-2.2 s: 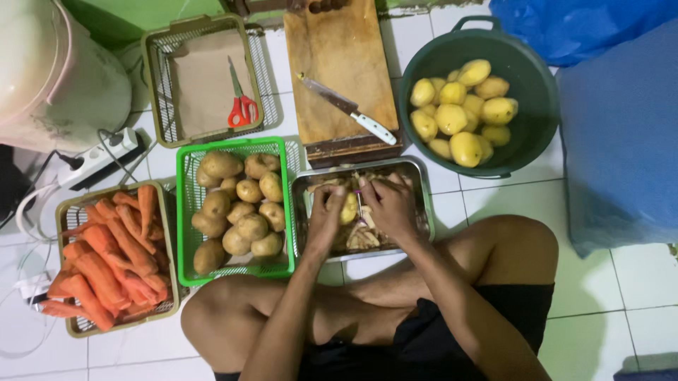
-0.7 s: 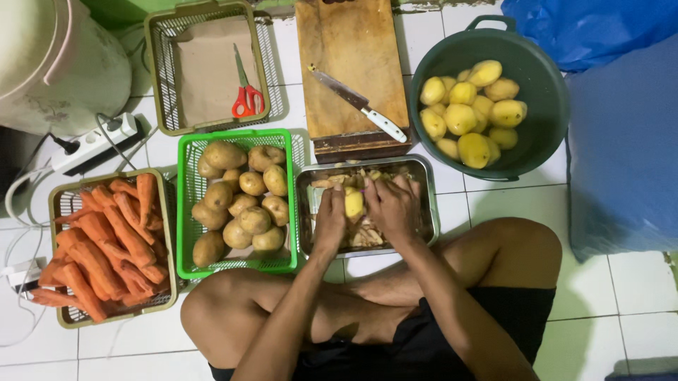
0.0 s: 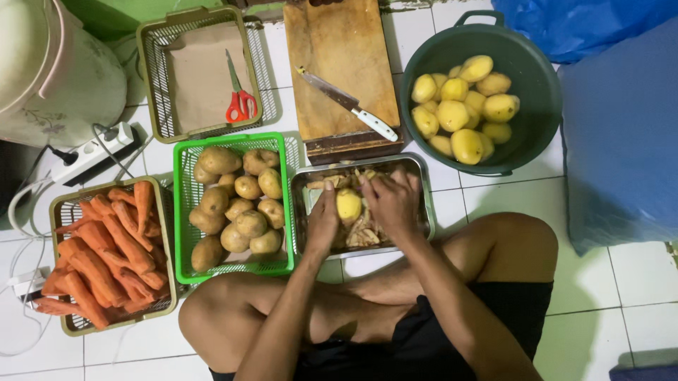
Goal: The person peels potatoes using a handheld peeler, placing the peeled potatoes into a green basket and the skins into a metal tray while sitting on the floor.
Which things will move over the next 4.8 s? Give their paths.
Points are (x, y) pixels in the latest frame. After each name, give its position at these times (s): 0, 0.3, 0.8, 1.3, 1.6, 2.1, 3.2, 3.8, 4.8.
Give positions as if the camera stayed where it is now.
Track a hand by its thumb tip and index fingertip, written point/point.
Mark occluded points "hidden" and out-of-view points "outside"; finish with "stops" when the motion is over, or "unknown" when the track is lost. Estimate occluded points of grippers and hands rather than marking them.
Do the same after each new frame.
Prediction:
purple peeler: hidden (361, 197) (373, 197) (362, 215) (371, 205) (414, 196) (362, 197) (361, 200) (401, 195)
right hand: (361, 178)/(374, 193) (361, 180)/(371, 199) (375, 174)/(383, 192) (360, 181)/(370, 200) (375, 175)/(382, 195) (358, 181)/(369, 197) (363, 182)/(374, 202) (361, 181)/(376, 205) (337, 199)/(357, 211)

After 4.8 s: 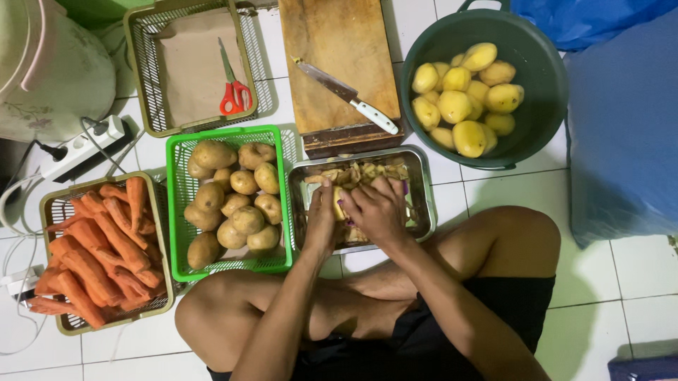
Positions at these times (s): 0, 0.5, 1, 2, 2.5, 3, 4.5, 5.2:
purple peeler: (403, 188) (362, 208) (361, 197) (364, 214) (383, 202) (407, 186) (374, 204) (368, 208)
left hand: (327, 177)/(335, 185) (334, 189)/(333, 186) (347, 181)/(335, 178) (331, 190)/(349, 191) (330, 182)/(339, 193) (332, 189)/(334, 187) (344, 191)/(347, 183) (331, 187)/(338, 186)
right hand: (337, 192)/(357, 204) (358, 179)/(370, 191) (359, 175)/(372, 193) (355, 180)/(368, 197) (346, 184)/(365, 200) (348, 186)/(358, 193) (370, 172)/(378, 195) (360, 176)/(372, 195)

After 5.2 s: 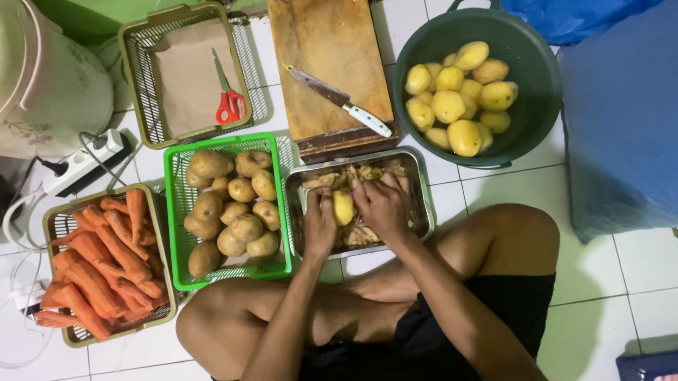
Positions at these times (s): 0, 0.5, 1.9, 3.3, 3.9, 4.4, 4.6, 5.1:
purple peeler: (362, 212) (402, 184) (364, 208) (406, 179) (394, 191) (365, 190) (400, 186) (370, 192)
left hand: (325, 192)/(332, 191) (330, 192)/(332, 192) (320, 172)/(339, 177) (339, 199)/(348, 199) (325, 185)/(331, 189) (347, 194)/(346, 197) (333, 195)/(332, 197) (351, 200)/(345, 189)
right hand: (353, 180)/(366, 199) (342, 186)/(360, 200) (362, 169)/(348, 195) (348, 181)/(366, 195) (329, 197)/(348, 210) (361, 173)/(371, 188) (337, 190)/(357, 206) (366, 172)/(378, 190)

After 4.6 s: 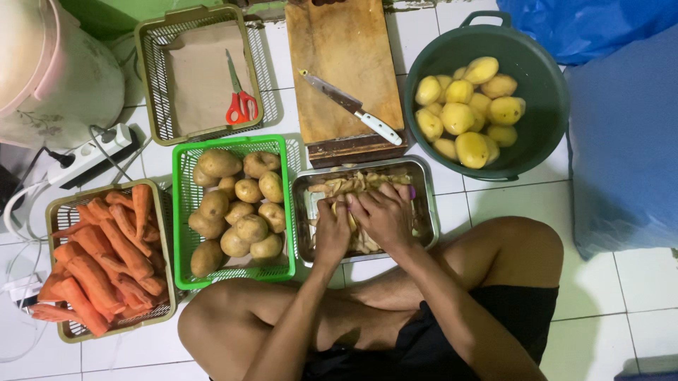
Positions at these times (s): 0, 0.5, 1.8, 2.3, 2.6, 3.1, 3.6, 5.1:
yellow peeled potato: (347, 217) (360, 213) (347, 207) (357, 215) (357, 212) (329, 203) (334, 202) (352, 210)
purple peeler: (409, 193) (387, 196) (364, 210) (376, 199) (383, 199) (353, 199) (363, 204) (379, 195)
left hand: (341, 199)/(339, 200) (360, 204)/(353, 194) (345, 190)/(349, 192) (354, 200)/(352, 196) (348, 195)/(354, 189) (329, 192)/(321, 184) (318, 182)/(326, 183) (343, 192)/(354, 192)
right hand: (347, 194)/(365, 211) (376, 177)/(386, 196) (360, 181)/(373, 199) (374, 175)/(380, 198) (374, 181)/(379, 212) (352, 185)/(350, 221) (361, 181)/(369, 204) (374, 177)/(377, 199)

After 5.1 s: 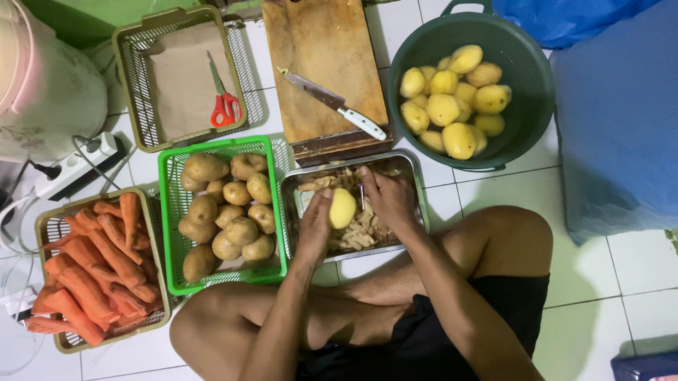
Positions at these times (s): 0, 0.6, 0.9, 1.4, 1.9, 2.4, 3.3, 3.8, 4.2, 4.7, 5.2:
yellow peeled potato: (341, 207) (342, 212) (348, 218) (341, 213) (352, 193) (335, 194) (439, 122) (438, 133) stops
purple peeler: (362, 193) (365, 194) (409, 174) (404, 189) (400, 203) stops
round brown potato: (240, 231) (240, 231) (240, 231) (240, 231) (240, 231) (240, 231) (240, 231) (240, 231) (240, 231) (245, 224) (254, 198)
left hand: (331, 190)/(342, 190) (327, 189)/(343, 193) (342, 196)/(349, 199) (322, 193)/(330, 194) (353, 205)/(321, 175) (348, 200)/(319, 179) (369, 196)/(373, 188) (346, 210)/(334, 206) (338, 212)/(337, 201) (236, 207)/(233, 205) (256, 189)/(255, 186)
right hand: (363, 173)/(368, 195) (369, 171)/(374, 191) (353, 181)/(367, 191) (360, 188)/(366, 190) (359, 211)/(361, 169) (380, 203)/(366, 179) (450, 132)/(454, 105) (346, 203)/(333, 184) (351, 189)/(345, 179) (282, 221)/(269, 211) (260, 221)/(265, 176)

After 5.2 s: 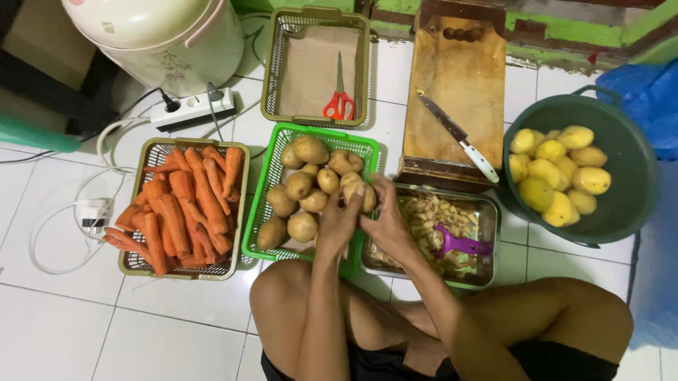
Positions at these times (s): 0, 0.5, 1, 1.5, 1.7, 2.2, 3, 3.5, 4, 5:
purple peeler: (460, 243) (460, 243) (460, 243) (460, 243) (441, 240) (437, 212) (404, 234) (428, 230) (427, 230) (447, 222)
large oval brown potato: (310, 149) (310, 149) (325, 149) (405, 210) (408, 210) (411, 212) (391, 202) (397, 203) (402, 214) (424, 236)
round brown potato: (357, 193) (331, 198) (329, 190) (327, 195) stops
left hand: (368, 185)/(352, 182) (342, 203)/(312, 189) (338, 200)/(312, 189) (423, 204)/(408, 199) (432, 212)/(408, 200) (415, 194)/(413, 195) (392, 190)/(385, 183) (396, 185)/(392, 185) (399, 193)/(391, 202) (430, 212)/(421, 218)
right hand: (352, 215)/(372, 176) (338, 169)/(328, 153) (324, 161)/(326, 145) (426, 217)/(422, 199) (447, 247)/(454, 232) (446, 226)/(446, 208) (415, 244)/(412, 233) (429, 242)/(432, 229) (433, 235)/(440, 231) (448, 210)/(457, 223)

